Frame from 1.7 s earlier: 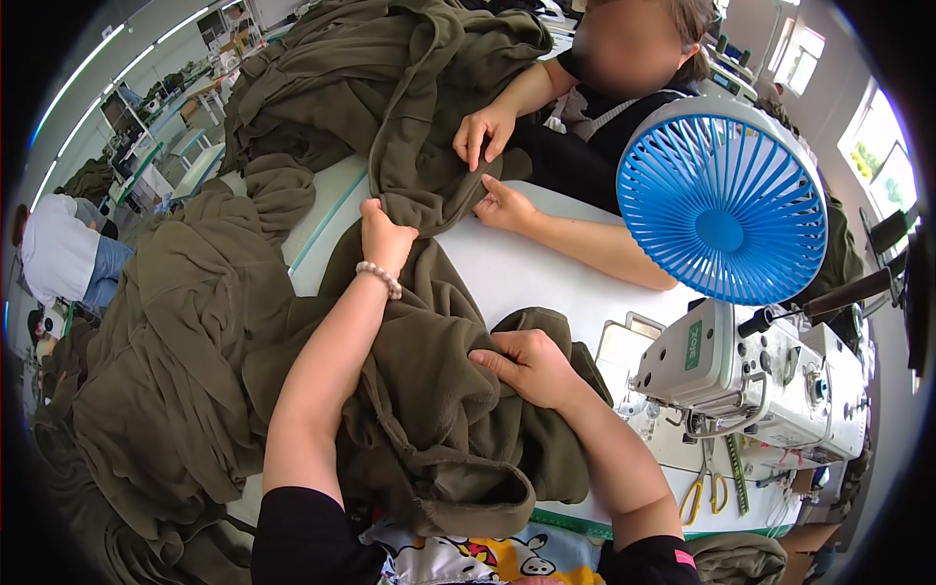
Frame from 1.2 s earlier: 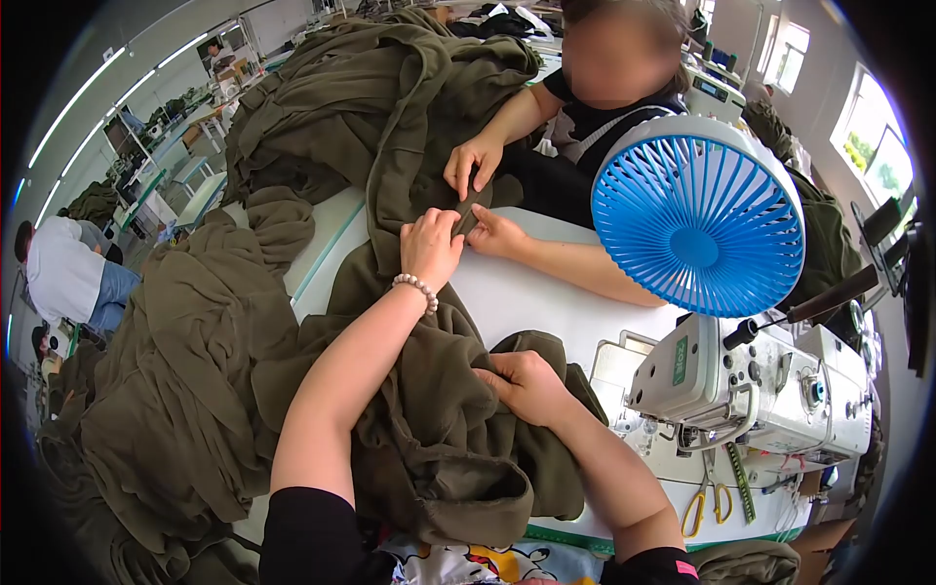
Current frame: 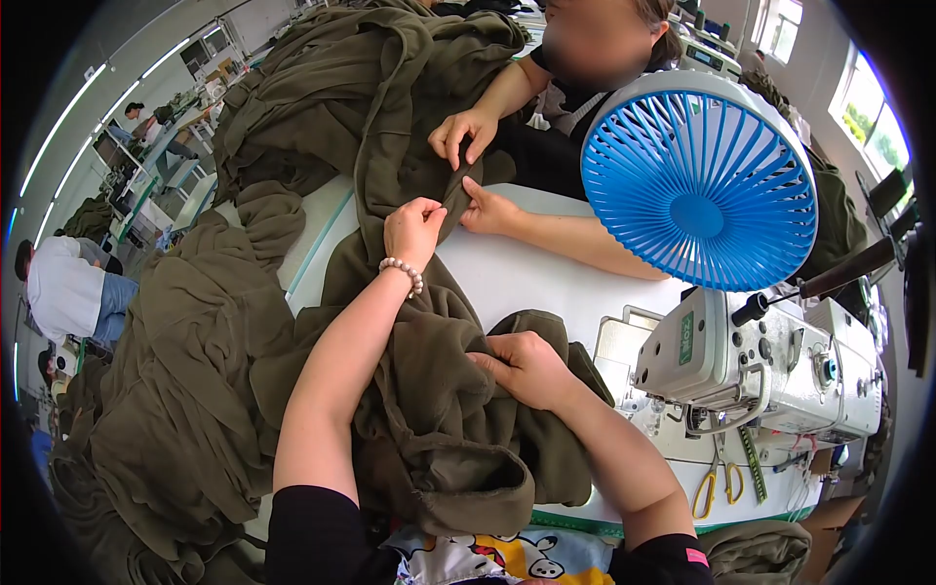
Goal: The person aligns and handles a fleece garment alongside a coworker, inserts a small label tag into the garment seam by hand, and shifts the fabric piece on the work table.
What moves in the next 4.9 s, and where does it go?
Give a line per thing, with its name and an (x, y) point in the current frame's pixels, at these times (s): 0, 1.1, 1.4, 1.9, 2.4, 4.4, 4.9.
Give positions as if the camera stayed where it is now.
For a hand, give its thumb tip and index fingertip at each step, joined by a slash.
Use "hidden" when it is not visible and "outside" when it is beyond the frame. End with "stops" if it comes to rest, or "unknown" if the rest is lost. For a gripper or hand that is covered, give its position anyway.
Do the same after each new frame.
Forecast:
left hand: (442, 210)/(434, 208) (438, 208)/(434, 209) (439, 207)/(435, 211) (442, 204)/(436, 207) (442, 209)/(435, 203) (478, 281)/(487, 256) (479, 281)/(488, 255)

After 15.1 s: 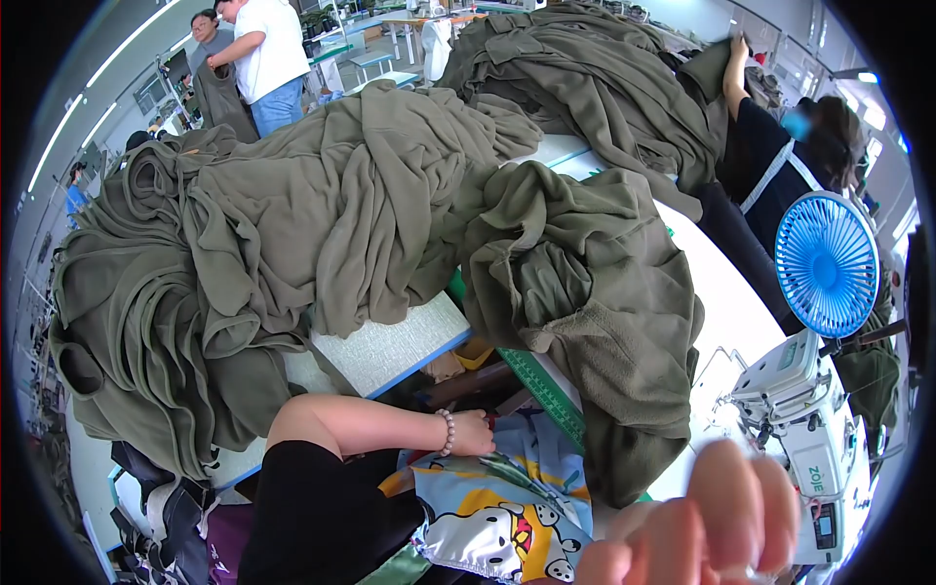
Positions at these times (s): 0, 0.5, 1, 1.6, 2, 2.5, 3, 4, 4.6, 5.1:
olive fleece garment: (588, 292) (588, 292) (594, 294) (584, 285) (593, 260) (598, 288) (591, 287) (598, 313) (603, 291) (624, 344)
left hand: (477, 450)/(477, 447) (486, 438)/(489, 430) outside unknown

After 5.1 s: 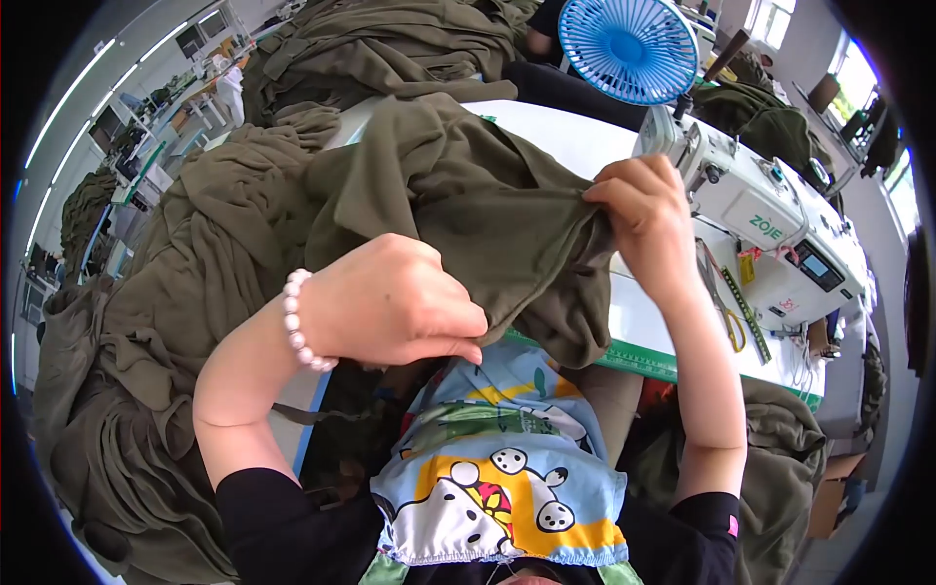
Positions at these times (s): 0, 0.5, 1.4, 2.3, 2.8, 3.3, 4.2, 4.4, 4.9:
olive fleece garment: (468, 219) (491, 222) (528, 225) (508, 223) (511, 224) (517, 229) (503, 225) (504, 226) (557, 242)
left hand: (465, 359)/(447, 334) (443, 374)/(436, 347) (514, 293)/(517, 281) (507, 297)/(502, 278) (503, 293)/(511, 279) (494, 280)/(500, 267) (487, 283)/(500, 268) (484, 283)/(497, 269) (559, 341)/(595, 316)
right hand: (612, 211)/(594, 183) (533, 325)/(524, 296) (549, 367)/(569, 356) (562, 338)/(575, 332) (565, 337)/(580, 330) (567, 331)/(581, 311) (564, 320)/(573, 299) (565, 321)/(573, 301) (566, 314)/(568, 306)

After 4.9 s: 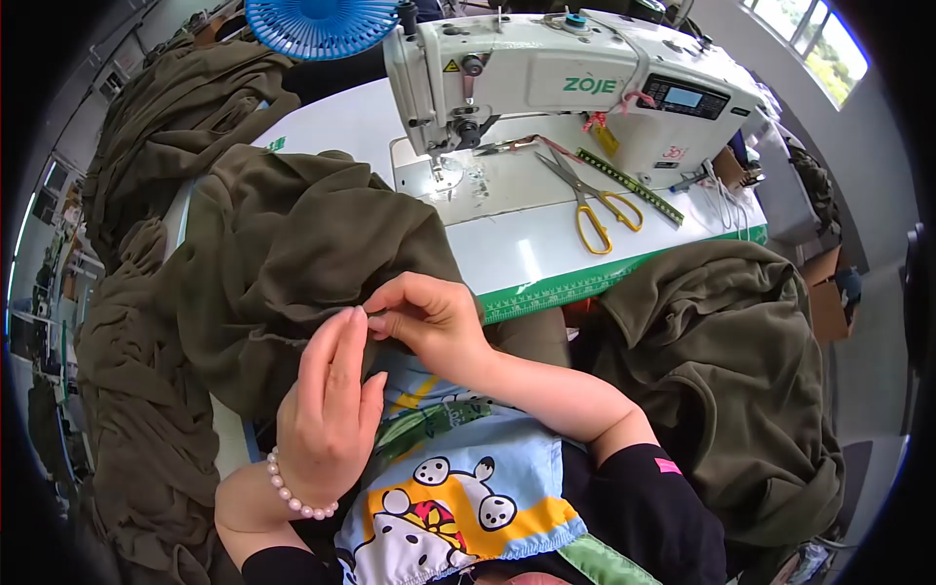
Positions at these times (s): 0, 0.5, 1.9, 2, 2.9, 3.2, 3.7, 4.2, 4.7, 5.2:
olive fleece garment: (307, 263) (329, 258) (277, 273) (277, 272) (267, 274) (267, 272) (270, 285) (272, 293) (271, 297) (266, 301)
small label tag: hidden hidden (653, 194) (629, 179) (367, 304) (366, 305) (382, 292) hidden hidden hidden
left hand: (360, 364)/(370, 325) (366, 325)/(366, 307) (368, 322)/(361, 309) (370, 321)/(363, 308) (363, 319)/(356, 306) (363, 318)/(357, 305) (380, 346)/(339, 335) (382, 370)/(362, 375) (349, 374)/(335, 372) (338, 374)/(341, 377)
right hand: (375, 320)/(371, 311) (467, 268)/(470, 245) (650, 200)/(659, 197) (628, 187)/(632, 187) (384, 307)/(380, 300) (382, 308)/(378, 301) (385, 288)/(369, 283) (361, 344)/(335, 358) (369, 326)/(351, 320) (391, 352)/(372, 322)

